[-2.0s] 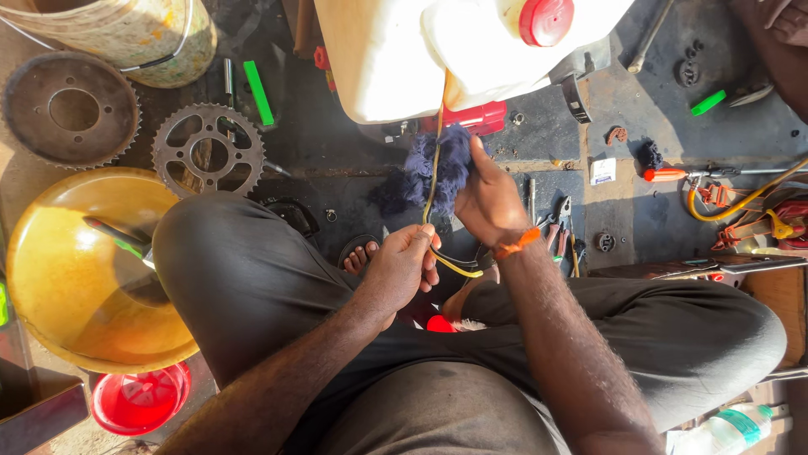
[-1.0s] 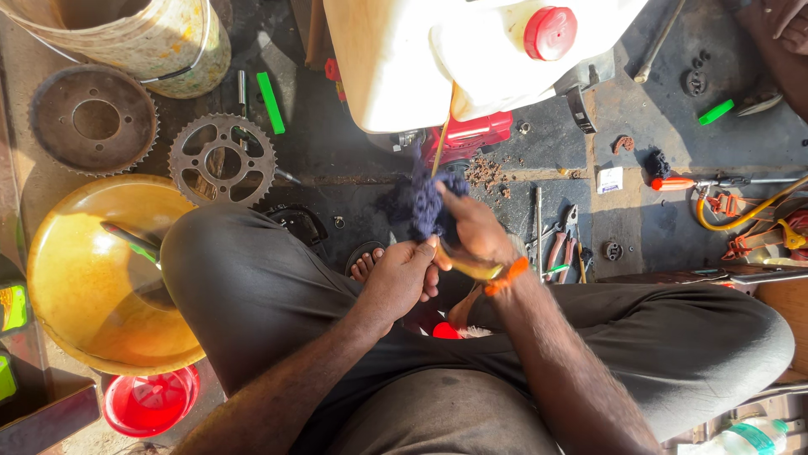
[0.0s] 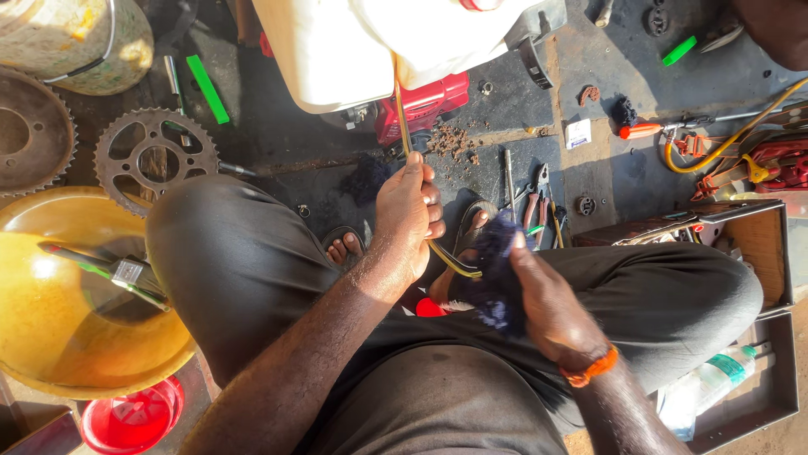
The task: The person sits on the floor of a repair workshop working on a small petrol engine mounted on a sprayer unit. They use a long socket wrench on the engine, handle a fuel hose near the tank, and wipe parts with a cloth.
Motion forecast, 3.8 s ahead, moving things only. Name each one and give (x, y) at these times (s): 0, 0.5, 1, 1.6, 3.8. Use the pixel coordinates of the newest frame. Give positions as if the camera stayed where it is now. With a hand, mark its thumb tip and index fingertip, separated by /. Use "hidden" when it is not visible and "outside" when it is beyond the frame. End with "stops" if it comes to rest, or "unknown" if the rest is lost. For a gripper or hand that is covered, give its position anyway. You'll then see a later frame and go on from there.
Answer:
dark blue cloth rag: (499, 278) (545, 265) (492, 191) stops
yellow fuel hose: (408, 145) (387, 128) (397, 116) (444, 62) (470, 163)
black fuel hose: (457, 263) (449, 248) (457, 202) (431, 102) (424, 166)
left hand: (414, 155)/(428, 180) (397, 145)/(415, 169) (401, 139)/(423, 156) (508, 180)/(519, 146) (460, 184)/(475, 168)
right hand: (512, 250)/(482, 268) (516, 256)/(512, 255) (492, 217)/(485, 204) (521, 188)/(510, 183) (502, 182)/(489, 185)

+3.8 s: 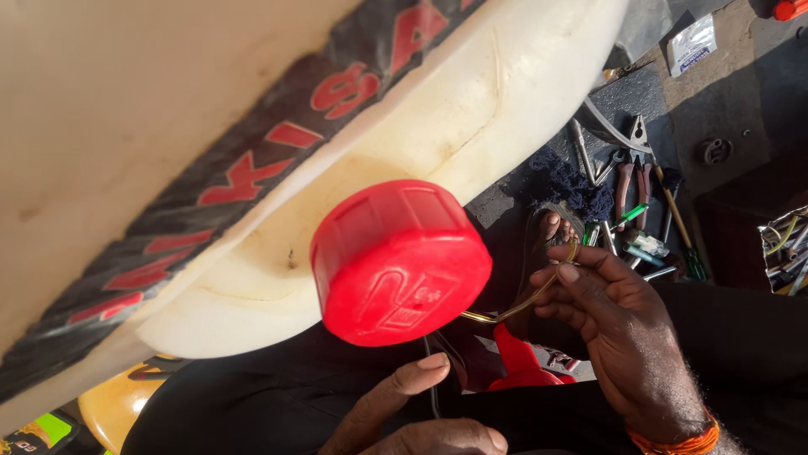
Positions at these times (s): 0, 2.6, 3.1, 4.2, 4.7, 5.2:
yellow fuel hose: (511, 310) outside (437, 306) (454, 446) outside outside
black fuel hose: (433, 385) outside (496, 340) (440, 425) outside outside
right hand: (574, 268)/(553, 258) outside outside outside outside (598, 227)/(634, 165)

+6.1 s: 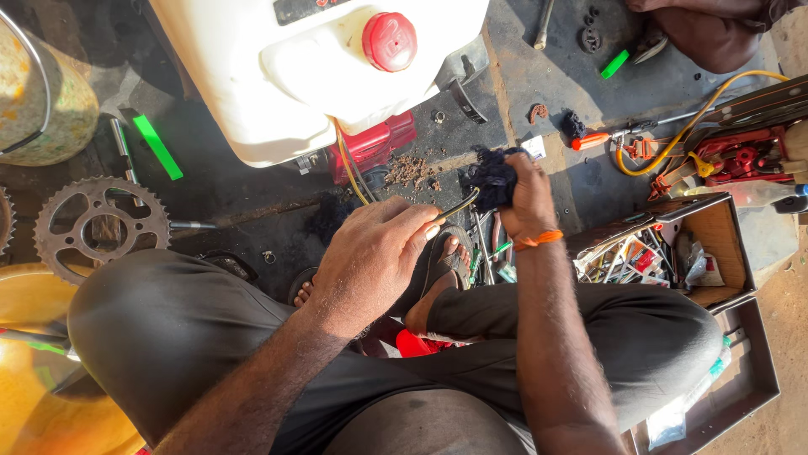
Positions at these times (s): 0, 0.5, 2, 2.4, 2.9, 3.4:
dark blue cloth rag: (490, 177) (442, 224) (467, 211) (460, 240) (446, 244) (453, 209)
black fuel hose: (366, 188) (364, 195) (456, 220) (447, 202) (356, 183) (426, 201)
left hand: (432, 230)/(435, 216) (441, 247)/(437, 238) (439, 233)/(436, 223) (425, 220)/(423, 210) (433, 226)/(432, 203) (408, 215)/(426, 195)
right hand: (509, 152)/(506, 153) (474, 187)/(466, 187) (495, 184)/(488, 204) (488, 198)/(479, 174) (461, 213)/(458, 205) (472, 178)/(458, 175)

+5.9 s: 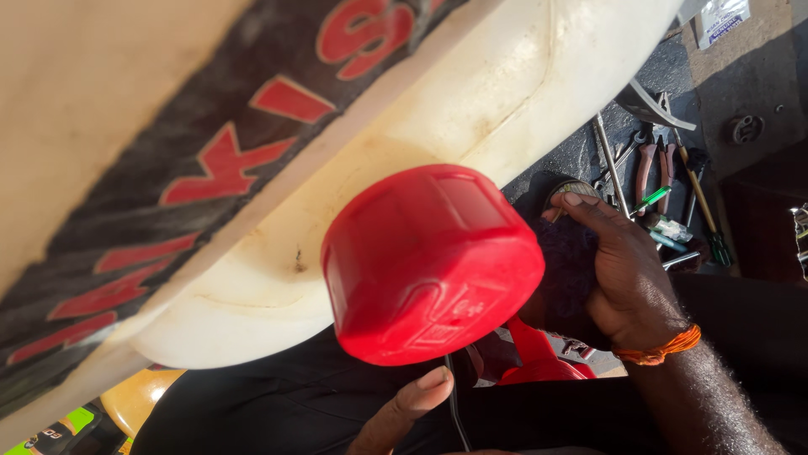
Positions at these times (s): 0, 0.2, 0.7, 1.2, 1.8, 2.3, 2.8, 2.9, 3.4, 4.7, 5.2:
dark blue cloth rag: (566, 265) (563, 256) (530, 258) (527, 279) (524, 277) (521, 282) (544, 253) (557, 236) hidden hidden hidden
yellow fuel hose: hidden (491, 263) (413, 206) (407, 220) (404, 214) (398, 211) (392, 205) (391, 206) (393, 205) (415, 257) (419, 254)
black fuel hose: (454, 404) (446, 355) (412, 258) (411, 234) (408, 224) (403, 219) (401, 218) (398, 217) (404, 215) (429, 256) (409, 292)
left hand: outside outside (526, 274)/(511, 266) (492, 248)/(495, 241) (487, 239)/(486, 235) (479, 241)/(477, 239) (466, 243)/(467, 241) (466, 243)/(467, 242) (468, 247)/(468, 243) (462, 334)/(456, 305) (469, 347)/(465, 336)
right hand: (573, 200)/(561, 202) (576, 201)/(564, 202) (538, 202)/(529, 204) (518, 220)/(507, 226) (508, 225)/(500, 230) (503, 231)/(495, 239) (547, 201)/(539, 211) (575, 194)/(577, 196) (649, 188)/(719, 163) (472, 337)/(431, 327) (451, 318)/(428, 310)

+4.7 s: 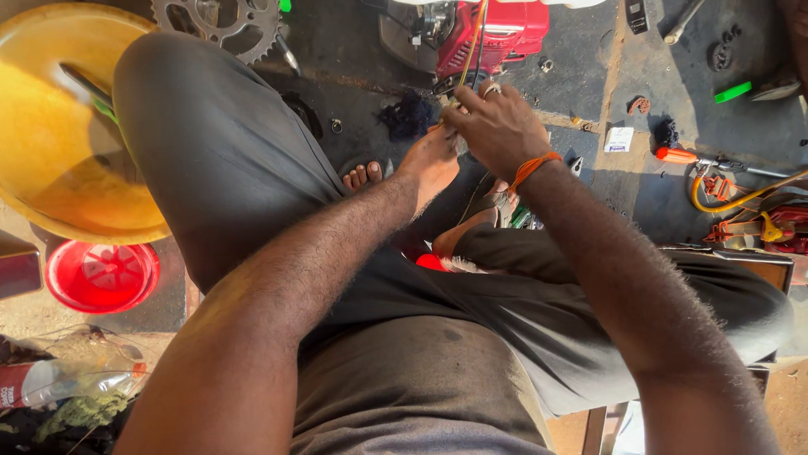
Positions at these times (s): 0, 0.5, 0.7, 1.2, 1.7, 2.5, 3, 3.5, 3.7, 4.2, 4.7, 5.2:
yellow fuel hose: (472, 53) (484, 42) (507, 29) (494, 26) (511, 31) (498, 7) (512, 11) (485, 11) (505, 3) (498, 9) outside hidden
black fuel hose: (481, 57) (448, 80) (443, 84) (441, 52) (453, 28) hidden hidden hidden hidden hidden hidden hidden
left hand: (436, 166)/(442, 147) (444, 167)/(441, 163) (468, 119)/(461, 134) (443, 36)/(456, 36) (462, 10)/(468, 16) outside/(441, 3) outside outside/(478, 12) outside/(476, 3) outside outside outside
right hand: (469, 131)/(446, 111) (462, 115)/(452, 98) (472, 96)/(473, 83) (451, 94)/(461, 87) (470, 69)/(473, 65) (472, 17)/(463, 24) outside/(475, 1) (460, 1)/(465, 8) (459, 11)/(463, 4) (475, 49)/(469, 7) (476, 29)/outside (446, 24)/outside

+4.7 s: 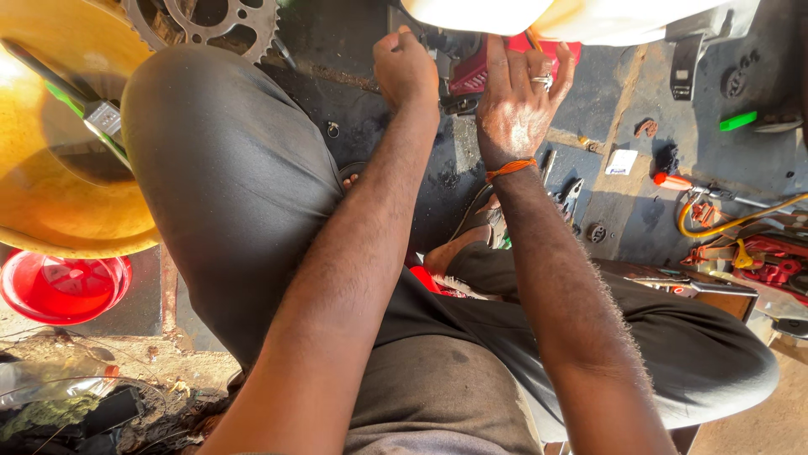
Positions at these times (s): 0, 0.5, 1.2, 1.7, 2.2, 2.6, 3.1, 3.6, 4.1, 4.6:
left hand: (407, 9)/(409, 15) outside outside outside outside outside outside outside outside outside
right hand: (505, 70)/(499, 25) (472, 59)/(477, 26) (459, 52)/(475, 36) (464, 55)/(479, 30) (470, 68)/(476, 31) (467, 59)/(476, 38) (465, 41)/(467, 49) (457, 39)/(470, 33) (457, 45)/(469, 39) (467, 58)/(473, 46)

